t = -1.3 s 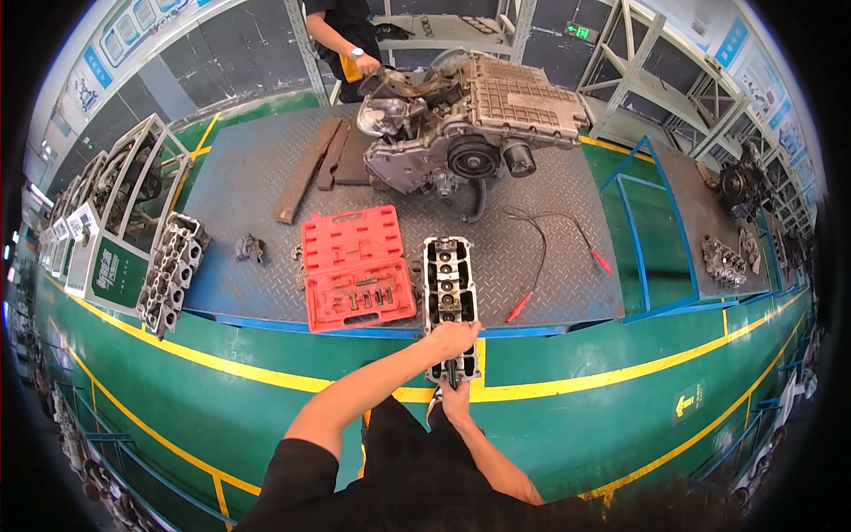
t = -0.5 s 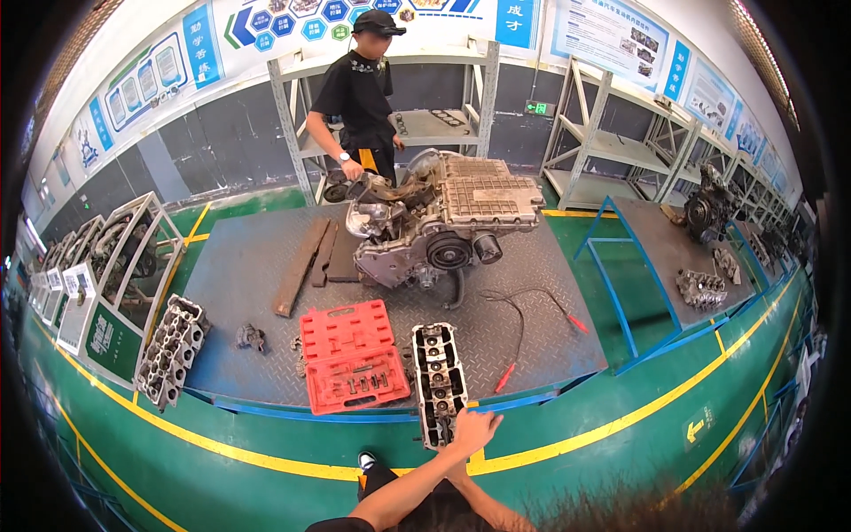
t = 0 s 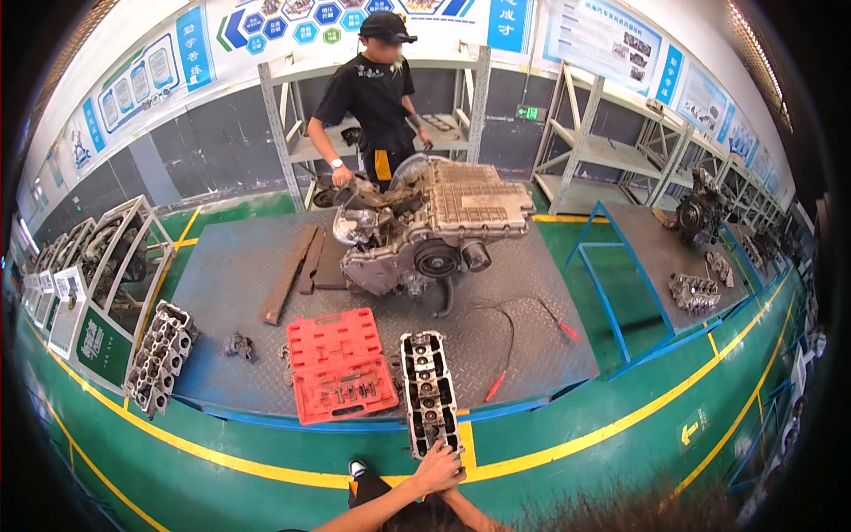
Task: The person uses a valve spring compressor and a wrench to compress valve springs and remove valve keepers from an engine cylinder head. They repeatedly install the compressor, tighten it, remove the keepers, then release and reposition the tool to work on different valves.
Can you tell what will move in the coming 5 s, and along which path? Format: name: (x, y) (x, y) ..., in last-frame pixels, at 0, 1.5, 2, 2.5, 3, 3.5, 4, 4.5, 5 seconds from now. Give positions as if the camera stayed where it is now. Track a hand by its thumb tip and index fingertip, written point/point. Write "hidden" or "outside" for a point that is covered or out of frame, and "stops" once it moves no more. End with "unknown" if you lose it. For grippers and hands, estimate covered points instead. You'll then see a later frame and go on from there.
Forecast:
black C-clamp valve spring compressor: (440, 450) (430, 454) (428, 448) (431, 448) (431, 429) (430, 433) (425, 441) (421, 446) (416, 439)
left hand: (464, 472)/(456, 469) (446, 479)/(423, 445) (434, 461)/(426, 448) (440, 448)/(430, 450) (438, 438)/(433, 440) (430, 436)/(432, 438) (431, 436)/(430, 432) (415, 437)/(427, 440) (422, 441)/(424, 443)
right hand: (416, 460)/(422, 453) (409, 474)/(413, 457) (418, 478)/(420, 458) (453, 439)/(455, 434) (417, 413)/(423, 413) (409, 413)/(417, 413) (406, 420)/(409, 417) (399, 419)/(404, 422) (405, 425)/(406, 425)

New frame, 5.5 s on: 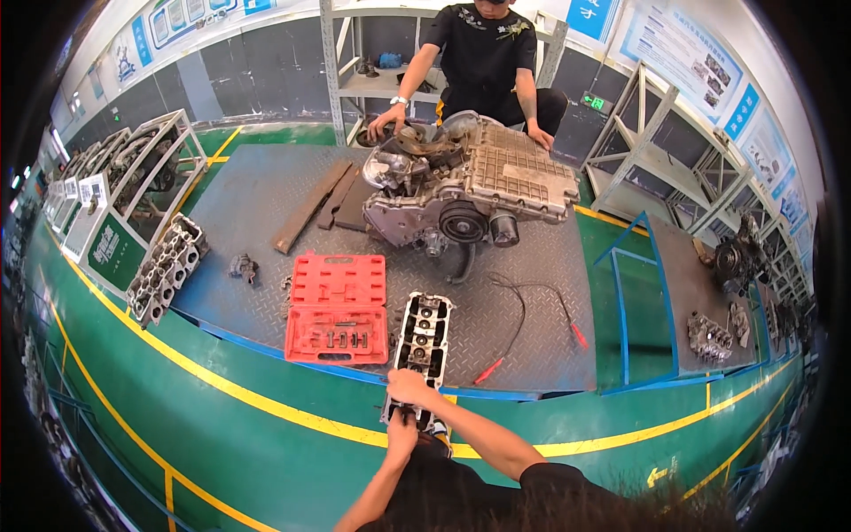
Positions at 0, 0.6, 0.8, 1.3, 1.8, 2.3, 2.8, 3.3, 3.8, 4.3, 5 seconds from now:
left hand: (412, 411)/(411, 407) (412, 416)/(408, 405) (407, 417)/(408, 413) (383, 404)/(382, 394) (399, 385)/(400, 380) (392, 391)/(399, 387) (395, 400)/(399, 391) (393, 394)/(394, 388) (390, 381)/(391, 376) (410, 376)/(410, 371) (409, 397)/(407, 384)
right hand: (392, 386)/(395, 383) (400, 393)/(412, 387) (404, 407)/(412, 405) (403, 403)/(408, 410) (401, 406)/(404, 411) (400, 417)/(403, 419) (407, 423)/(406, 427) (405, 413)/(404, 415) (404, 406)/(407, 404) (400, 420)/(400, 421) (421, 415)/(428, 401)

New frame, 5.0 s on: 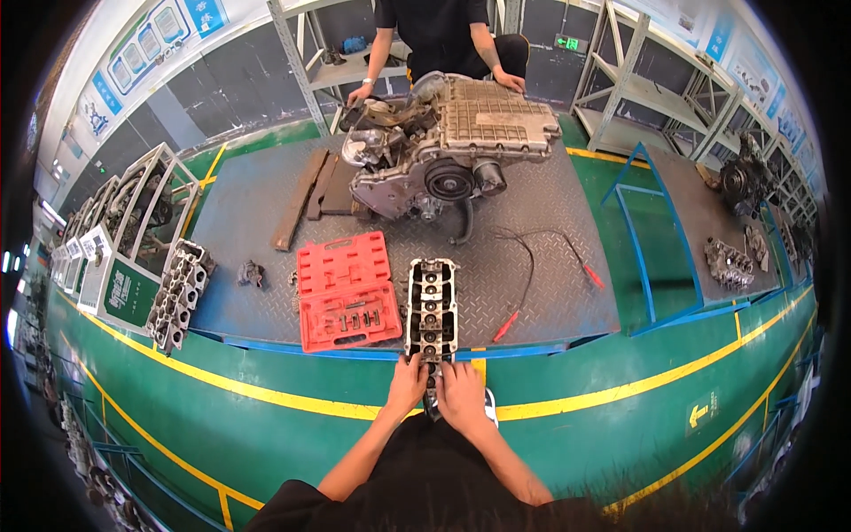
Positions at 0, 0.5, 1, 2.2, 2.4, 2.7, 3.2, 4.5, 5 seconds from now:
black C-clamp valve spring compressor: (431, 390) (425, 392) (428, 391) (415, 391) (416, 393) (416, 392) (413, 393) (432, 397) (433, 391)
left hand: (425, 367)/(421, 354) (426, 376)/(413, 359) (422, 371)/(423, 376) (419, 364)/(413, 357) (417, 367)/(414, 357) (418, 360)/(422, 356) (418, 357)/(424, 359) (434, 349)/(430, 356) (444, 361)/(427, 352)
right hand: (437, 382)/(442, 367) (428, 370)/(437, 356) (424, 366)/(434, 354) (402, 407)/(405, 396) (402, 412)/(403, 401) (405, 405)/(406, 398) (403, 403)/(406, 391) (425, 398)/(427, 392) (424, 388)/(426, 384)

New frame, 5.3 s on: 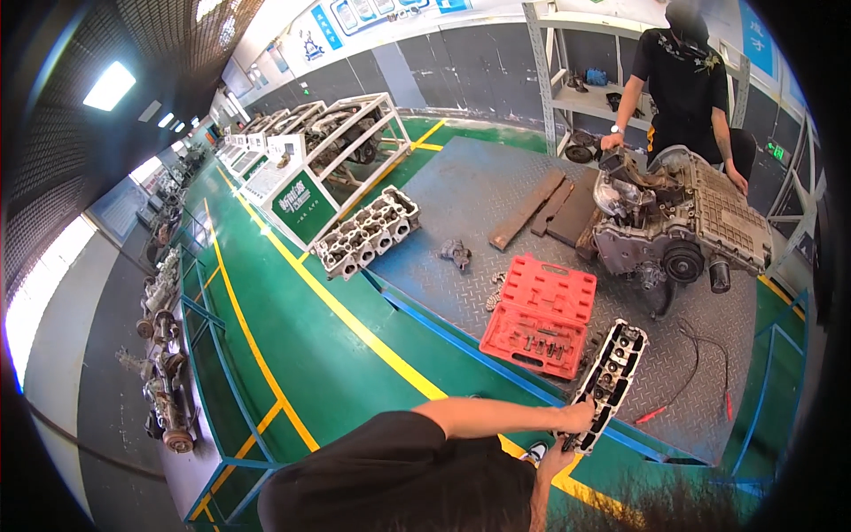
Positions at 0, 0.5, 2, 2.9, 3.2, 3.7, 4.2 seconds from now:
left hand: (582, 421)/(584, 394) (573, 410)/(593, 411) (582, 417)/(575, 402) (583, 400)/(583, 399) (584, 398)/(578, 407) (580, 394)/(576, 390) (591, 408)/(598, 401)
right hand: (563, 432)/(559, 436) (561, 434)/(554, 443) (535, 451)/(544, 457) (540, 443)/(544, 453) (541, 439)/(542, 449) (539, 444)/(539, 451) (537, 446)/(537, 454)

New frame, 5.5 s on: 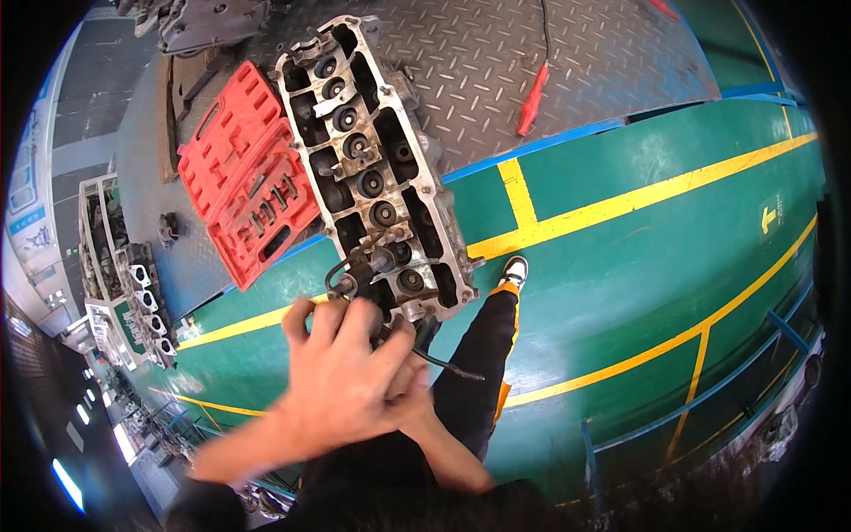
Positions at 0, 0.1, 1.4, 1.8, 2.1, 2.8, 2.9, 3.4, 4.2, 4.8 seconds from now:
black C-clamp valve spring compressor: (366, 286) (366, 293) (374, 315) (357, 319) (364, 332) (383, 322) (387, 322) (407, 311) (442, 306) (440, 313)
left hand: (417, 409)/(429, 403) (452, 417)/(464, 410) (575, 421)/(573, 404) (512, 414)/(519, 398) (497, 362)/(518, 359) (437, 315)/(474, 326) (445, 318)/(479, 321) (429, 366)/(425, 345) (497, 348)/(473, 358) (503, 340)/(481, 345)
right hand: (350, 361)/(360, 351) (350, 360)/(360, 349) (376, 364)/(376, 354) (494, 327)/(472, 306) (386, 292)/(331, 286) (412, 282)/(375, 277) (414, 281)/(383, 269) (432, 272)/(383, 269) (424, 284)/(390, 254) (383, 315)/(382, 240)

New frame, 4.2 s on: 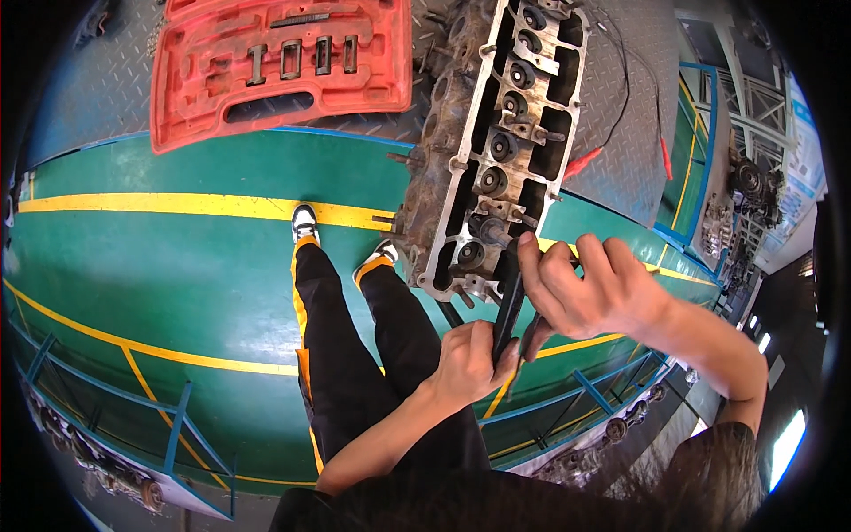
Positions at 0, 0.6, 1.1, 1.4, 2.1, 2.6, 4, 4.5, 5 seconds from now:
black C-clamp valve spring compressor: (512, 295) (521, 302) (518, 305) (513, 309) (526, 298) (505, 308) (507, 292) (492, 302) (498, 298)
left hand: (517, 339)/(490, 344) (532, 335)/(506, 334) (518, 345)/(488, 345) (516, 344)/(486, 345) (515, 340)/(501, 318) (495, 334)/(486, 310) (486, 352)/(392, 257) (474, 349)/(394, 258) (476, 358)/(402, 258)
right hand: (548, 279)/(538, 240) (494, 292)/(555, 229) (498, 258)/(556, 270) (520, 225)/(561, 268) (554, 246)/(573, 195) (552, 266)/(541, 243) (564, 259)/(590, 254) (503, 292)/(558, 251) (526, 252)/(565, 267)

